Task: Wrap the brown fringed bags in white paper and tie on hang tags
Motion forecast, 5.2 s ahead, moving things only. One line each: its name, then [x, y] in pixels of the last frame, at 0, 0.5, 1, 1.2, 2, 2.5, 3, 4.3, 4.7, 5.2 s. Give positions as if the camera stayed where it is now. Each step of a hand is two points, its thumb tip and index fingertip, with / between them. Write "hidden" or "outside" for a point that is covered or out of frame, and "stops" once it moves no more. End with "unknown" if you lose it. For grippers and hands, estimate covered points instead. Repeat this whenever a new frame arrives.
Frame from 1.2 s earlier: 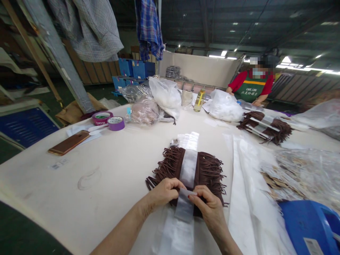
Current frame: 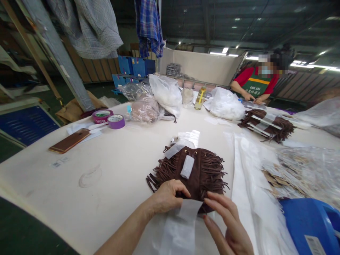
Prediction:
white paper strip: [186, 214] [183, 225] [183, 225] [175, 148] [189, 153] [188, 162] [190, 164] [191, 169] [188, 171] [189, 175]
left hand: [188, 203]/[191, 201] [187, 204]/[190, 199] [186, 202]/[190, 200] [185, 203]/[190, 199] [183, 202]/[188, 199] [180, 177]/[179, 169] [182, 175]/[184, 180] [189, 189]/[192, 190] [186, 194]/[190, 196] [186, 198]/[190, 197]

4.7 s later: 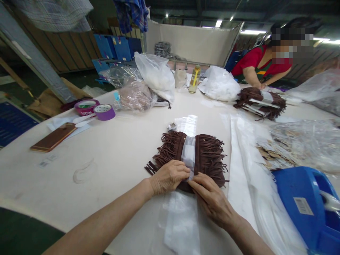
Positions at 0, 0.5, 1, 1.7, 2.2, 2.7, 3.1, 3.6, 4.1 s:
white paper strip: [188, 156] [189, 158] [189, 159] [189, 158] [187, 156] [187, 155] [189, 163] [190, 160] [190, 159]
left hand: [187, 178]/[192, 179] [188, 181]/[191, 180] [188, 181]/[192, 180] [191, 194]/[192, 180] [185, 187]/[192, 180] [187, 185]/[194, 178] [186, 192]/[194, 185] [185, 175]/[188, 166] [190, 181]/[193, 172]
right hand: [197, 193]/[187, 187] [199, 223]/[186, 214] [198, 213]/[189, 217] [197, 217]/[185, 215] [191, 222]/[179, 220] [185, 220]/[175, 222] [203, 181]/[193, 182] [191, 165]/[190, 170] [191, 163]/[194, 169]

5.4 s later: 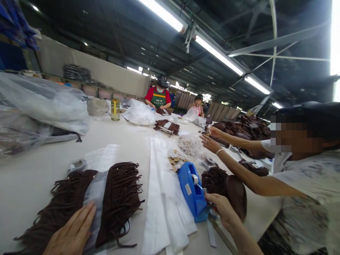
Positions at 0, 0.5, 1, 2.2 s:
brown fringed bag: hidden hidden [91, 209] [81, 212]
right hand: [203, 192]/[205, 198] [208, 220]/[210, 229] [106, 219]/[110, 231] [101, 186]/[97, 189]

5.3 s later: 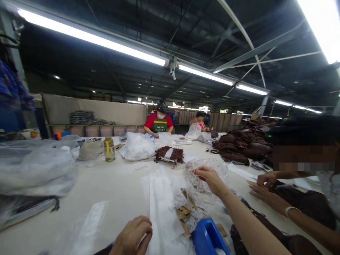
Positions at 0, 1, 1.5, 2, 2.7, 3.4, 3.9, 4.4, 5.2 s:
brown and white hang tags on a string: [198, 190] [198, 204] [193, 198] [187, 187] [185, 192] [186, 194] [190, 194] [192, 191] [191, 198]
left hand: [150, 230]/[152, 239] [185, 204]/[189, 205] [179, 184]/[182, 186] [174, 179]/[177, 181] [183, 171]/[183, 175] [176, 166]/[178, 169] [174, 182]/[176, 183] unknown
right hand: [194, 170]/[196, 172] [199, 172]/[199, 174] [197, 179]/[199, 182] [201, 177]/[203, 179] [195, 186]/[195, 187] [191, 192]/[192, 199] [194, 190]/[190, 188] [198, 186]/[198, 191] [195, 187]/[197, 192]

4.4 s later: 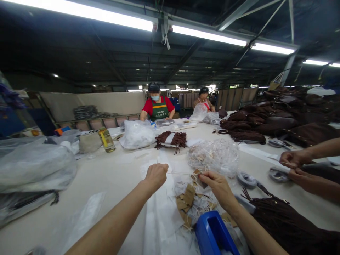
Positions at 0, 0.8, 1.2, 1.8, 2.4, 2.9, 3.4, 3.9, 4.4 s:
brown and white hang tags on a string: hidden hidden hidden hidden hidden [197, 188] [198, 190] [193, 193] [189, 197]
brown and white hang tags on a string: [192, 181] [190, 190] [186, 193] [183, 190] [189, 196] [182, 187] [184, 201] [163, 201] [174, 217]
right hand: [199, 175]/[200, 180] [195, 177]/[198, 183] [197, 175]/[201, 182] [199, 181]/[196, 180] [196, 185]/[192, 184] [195, 189]/[192, 180] [195, 192]/[191, 185] [200, 191]/[191, 186] [192, 206]/[186, 197]

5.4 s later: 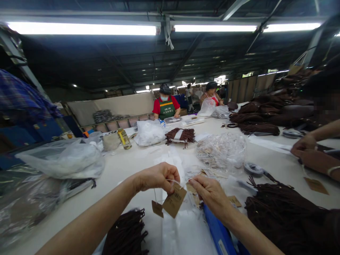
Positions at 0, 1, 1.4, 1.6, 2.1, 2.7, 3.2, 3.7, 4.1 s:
brown and white hang tags on a string: [174, 200] [199, 200] [208, 191] [207, 185] [155, 245] outside outside outside outside
brown and white hang tags on a string: [157, 209] [146, 220] hidden hidden hidden hidden hidden hidden hidden
left hand: [174, 196]/[179, 185] [172, 178]/[171, 182] [198, 157]/[201, 153] [208, 170]/[211, 173] [157, 253]/[168, 212] [77, 241]/[87, 231] [18, 238]/[30, 226] outside [21, 254]/[32, 238]
right hand: [190, 179]/[195, 193] [200, 175]/[203, 189] [211, 166]/[210, 176] [210, 168]/[208, 176] [169, 205]/[166, 208] outside/[102, 230] outside outside/[86, 251] outside/[25, 248]

